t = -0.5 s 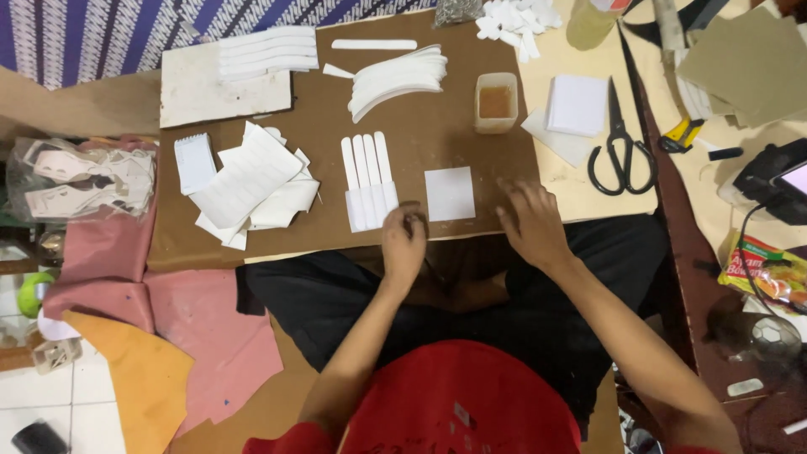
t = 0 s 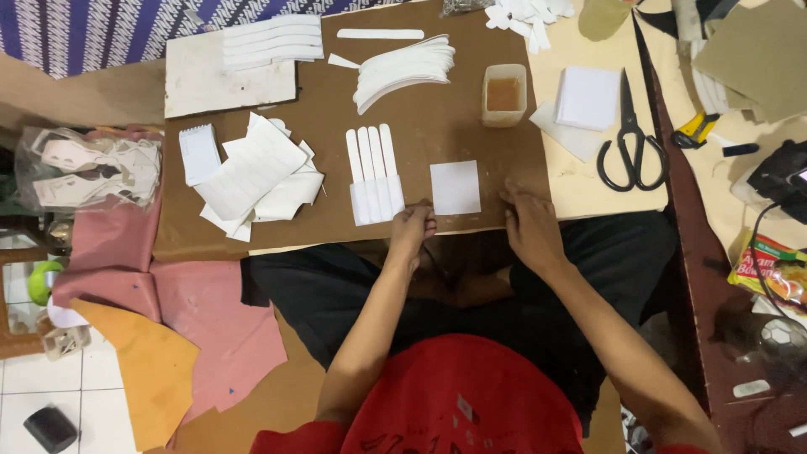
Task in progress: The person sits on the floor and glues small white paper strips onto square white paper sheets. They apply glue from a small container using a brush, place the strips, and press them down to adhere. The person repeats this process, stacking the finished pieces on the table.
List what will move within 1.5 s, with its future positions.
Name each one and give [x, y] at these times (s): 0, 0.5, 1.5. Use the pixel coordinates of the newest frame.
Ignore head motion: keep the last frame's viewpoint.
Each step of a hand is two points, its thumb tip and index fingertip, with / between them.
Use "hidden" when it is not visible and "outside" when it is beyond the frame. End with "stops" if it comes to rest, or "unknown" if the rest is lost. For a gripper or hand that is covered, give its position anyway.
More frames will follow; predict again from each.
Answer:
small square white paper sheet: [455, 187] [455, 186] [470, 168]
left hand: [427, 209]/[431, 211] [441, 201]/[437, 203] [371, 199]/[344, 200]
right hand: [508, 211]/[502, 190] [481, 217]/[479, 196] [491, 187]/[490, 165]

